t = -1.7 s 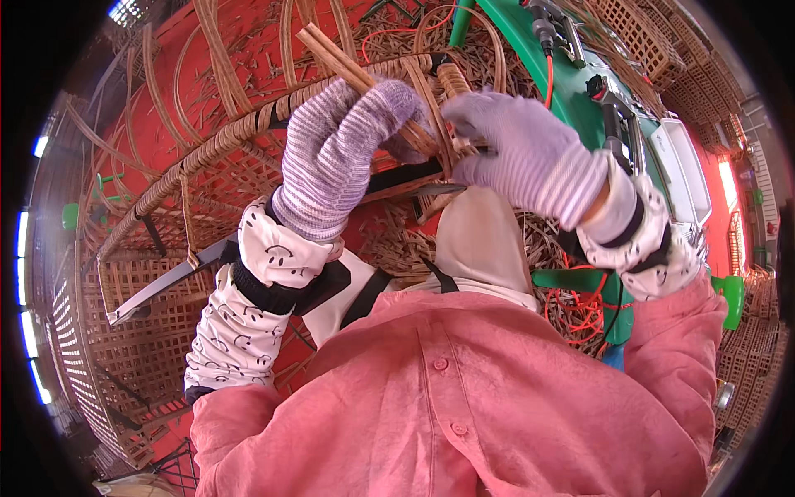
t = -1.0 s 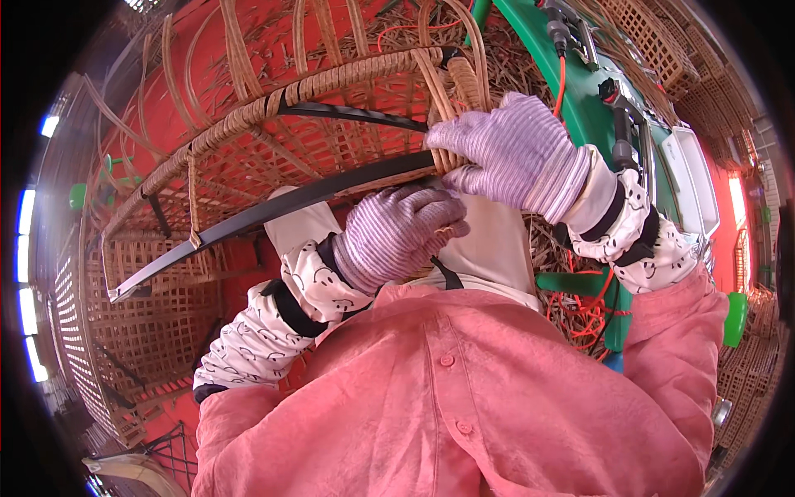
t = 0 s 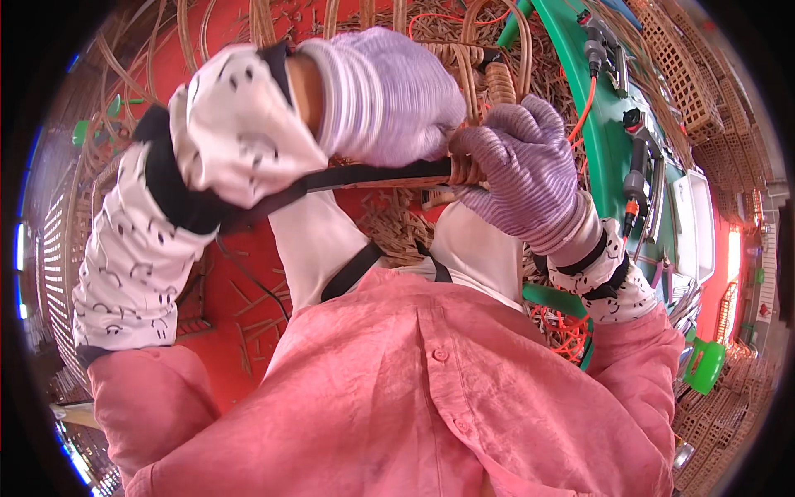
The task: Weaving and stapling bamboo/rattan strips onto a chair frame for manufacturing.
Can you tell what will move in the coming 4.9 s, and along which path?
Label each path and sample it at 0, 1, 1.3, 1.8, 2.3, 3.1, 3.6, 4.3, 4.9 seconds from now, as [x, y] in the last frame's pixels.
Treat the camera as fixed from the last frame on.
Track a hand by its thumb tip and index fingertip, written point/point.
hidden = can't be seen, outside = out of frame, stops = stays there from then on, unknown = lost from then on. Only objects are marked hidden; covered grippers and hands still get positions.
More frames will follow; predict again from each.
wicker chair frame: [255, 143] [240, 170] [248, 157] [245, 165] [252, 170] [256, 170] [264, 175] [265, 168] [314, 119]
tan rattan strip: [468, 118] [465, 147] [468, 151] [471, 156] [467, 168] [456, 176] [466, 180] [476, 104] [443, 75]
left hand: [434, 149]/[416, 129] [462, 219]/[442, 216] [410, 118]/[417, 106] [445, 147]/[452, 152] [449, 157]/[454, 138] [444, 144]/[448, 121] [458, 199]/[452, 149] [453, 202]/[456, 158] [431, 180]/[437, 152]
right hand: [460, 184]/[460, 144] [460, 189]/[457, 136] [466, 188]/[461, 144] [453, 190]/[453, 152] [448, 205]/[448, 161] [444, 205]/[450, 166] [459, 205]/[467, 166] [465, 185]/[459, 166] [455, 194]/[452, 141]

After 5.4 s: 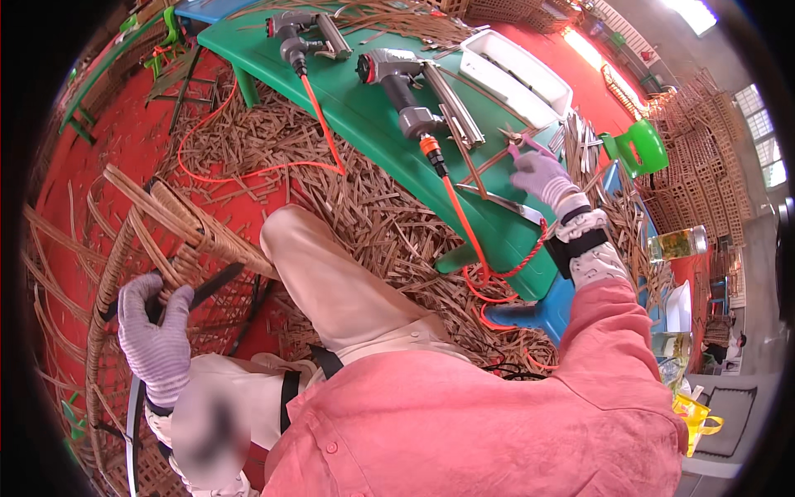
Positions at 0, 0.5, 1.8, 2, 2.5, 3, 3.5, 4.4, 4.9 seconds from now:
wicker chair frame: [124, 360] [137, 384] [124, 380] [125, 376] [122, 376] [122, 378] [123, 381] [135, 407] [141, 404]
tan rattan strip: [159, 263] [197, 255] [195, 272] [202, 267] [203, 266] [202, 264] [203, 263] [200, 268] [193, 254]
flat metal weaving awl: [491, 164] [530, 177] [250, 292] [251, 307] [253, 296] [252, 301] [257, 297] [210, 265] [198, 266]
left hand: [179, 293]/[159, 283] [211, 290]/[185, 271] [206, 306]/[185, 283] [208, 298]/[184, 280] [214, 297]/[192, 262] [211, 298]/[191, 273] [210, 288]/[191, 271] [185, 281]/[180, 262] [177, 270]/[169, 262]
right hand: [515, 178]/[518, 166] [540, 195]/[534, 181] [289, 294]/[250, 289] [277, 334]/[245, 304] [281, 321]/[249, 295] [274, 325]/[250, 302] [276, 314]/[252, 294] [214, 301]/[206, 274] [210, 300]/[203, 275]

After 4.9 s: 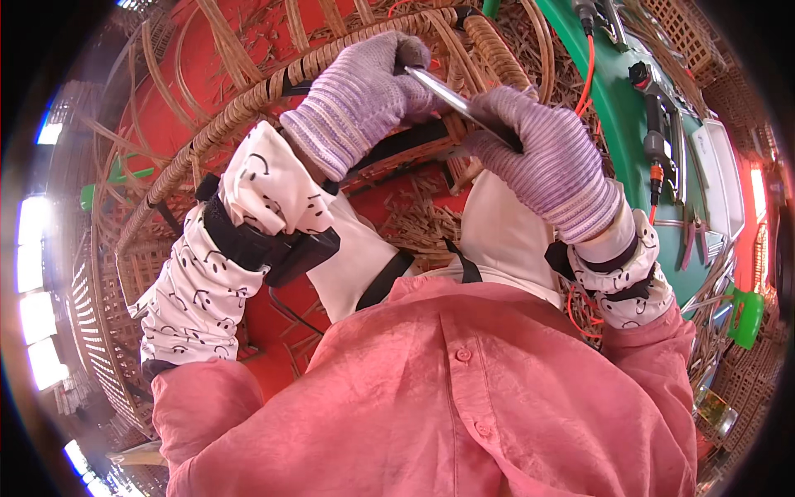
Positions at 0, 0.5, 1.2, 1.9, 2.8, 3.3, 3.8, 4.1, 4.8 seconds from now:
wicker chair frame: [255, 180] [258, 184] [258, 193] [247, 196] [258, 184] [265, 181] [266, 183] [259, 182] [287, 175]
tan rattan strip: [466, 87] [464, 76] [468, 89] [471, 92] [478, 134] [484, 139] [492, 142] [488, 140] [502, 144]
flat metal weaving awl: [455, 101] [445, 92] [454, 125] [460, 152] [523, 201] [524, 191] [524, 194] [521, 191] [544, 204]
left hand: [434, 85]/[427, 72] [447, 103]/[420, 93] [442, 183]/[434, 109] [430, 139]/[439, 134] [434, 129]/[438, 127] [436, 140]/[438, 136] [451, 176]/[456, 158] [455, 160]/[454, 134] [470, 181]/[458, 150]
right hand: [468, 139]/[470, 112] [456, 128]/[473, 120] [467, 160]/[455, 131] [472, 158]/[457, 126] [513, 216]/[509, 193] [516, 205]/[526, 199] [502, 209]/[513, 210] [500, 206]/[507, 201] [514, 216]/[526, 218]

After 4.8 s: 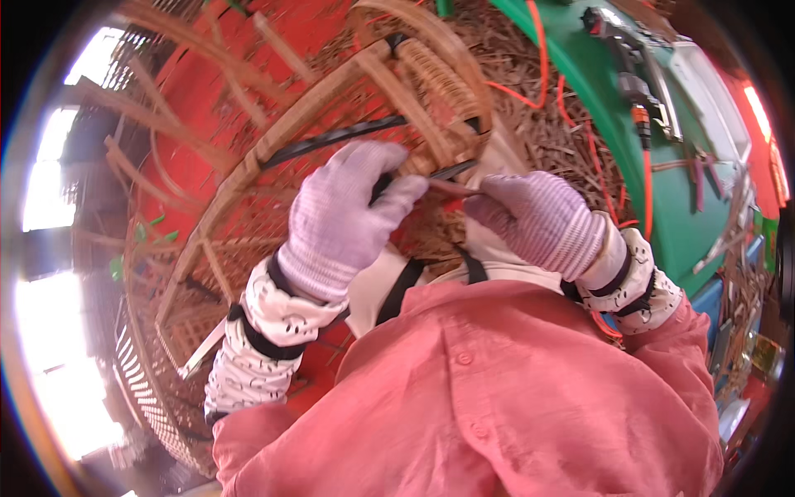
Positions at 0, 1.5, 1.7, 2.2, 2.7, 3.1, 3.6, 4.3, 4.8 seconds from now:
tan rattan strip: [432, 143] [407, 139] [409, 142] [410, 121] [389, 118] [385, 120] [375, 109] stops
flat metal weaving awl: [457, 189] [680, 205] stops
grey pneumatic staple gun with red cap: [627, 62] outside outside [640, 17] [361, 165] [294, 187] [230, 213] [232, 197] [630, 114]
left hand: [411, 187]/[394, 163] [405, 190]/[388, 160] [415, 176]/[394, 154] [420, 171]/[389, 174] [407, 181]/[382, 171] [408, 191]/[394, 178] [394, 172]/[388, 159] [393, 190]/[392, 157] [405, 183]/[392, 147]
right hand: [469, 206]/[488, 204] [690, 44]/[677, 30] [703, 147]/[678, 84] [700, 208]/[689, 134] [590, 242]/[573, 182] [569, 224]/[562, 188] [552, 213]/[544, 173] [602, 205]/[530, 129] [668, 157]/[656, 115]

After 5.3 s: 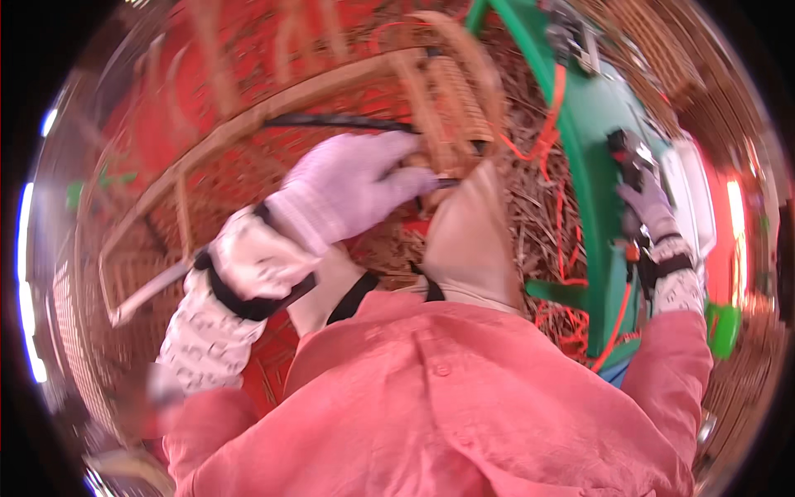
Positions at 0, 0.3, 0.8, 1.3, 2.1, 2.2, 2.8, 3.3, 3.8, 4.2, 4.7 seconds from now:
wicker chair frame: [236, 199] [221, 185] [244, 165] [221, 169] [235, 160] [235, 161] [235, 161] [240, 158] [235, 163] [233, 164] [224, 179]
knife with red cord: hidden [649, 303] [640, 268] [641, 259] [427, 173] [426, 171] [424, 171] [432, 178] [402, 190] [392, 184] [417, 181]
grey pneumatic staple gun with red cap: [634, 174] [622, 160] stops
left hand: [424, 181]/[416, 151] [369, 153]/[360, 132] [394, 143]/[384, 124] [396, 157]/[393, 106] [389, 161]/[388, 110] [390, 161]/[386, 112] [394, 152]/[386, 117] [383, 168]/[386, 113] [381, 166]/[386, 116] [377, 169]/[368, 126] [361, 172]/[367, 146]
right hand: [620, 186]/[637, 165] [662, 247]/[663, 251] [632, 274]/[643, 265] [629, 285]/[627, 264] [435, 190]/[427, 218] [435, 190]/[427, 221] [433, 195]/[434, 222] [447, 199]/[426, 224] [415, 210]/[403, 235] [399, 194]/[394, 230] [428, 196]/[426, 207]

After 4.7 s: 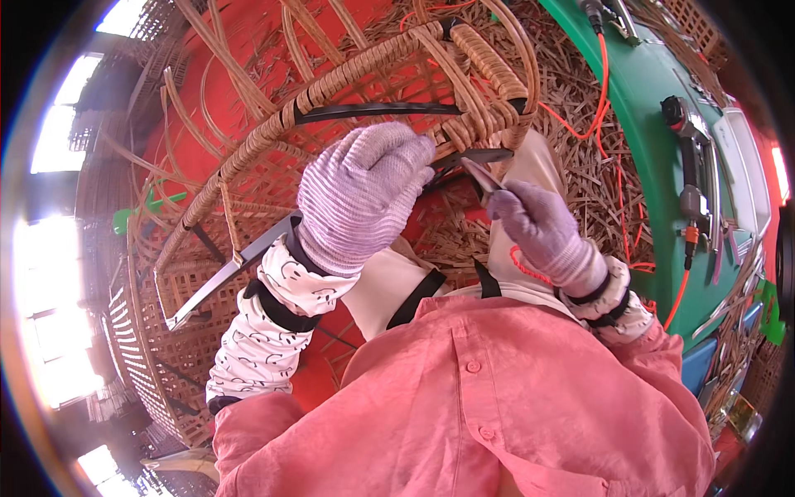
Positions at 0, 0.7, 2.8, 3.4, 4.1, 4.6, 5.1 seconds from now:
tan rattan strip: hidden [333, 32] [391, 174] [402, 78] [422, 73] [434, 73] [375, 81]
knife with red cord: [484, 179] [516, 164] [507, 153] [509, 168] [506, 166] [723, 157] hidden
left hand: [422, 176]/[426, 147] [432, 172]/[430, 163] [412, 184]/[413, 175] [443, 121]/[427, 68] [450, 137]/[450, 103] [466, 140]/[463, 106] [423, 154]/[423, 132]
right hand: [498, 197]/[495, 207] [563, 166]/[541, 146] [557, 158]/[553, 142] [552, 180]/[544, 161] [550, 176]/[536, 152] [722, 176]/[718, 166] [709, 165]/[720, 161]

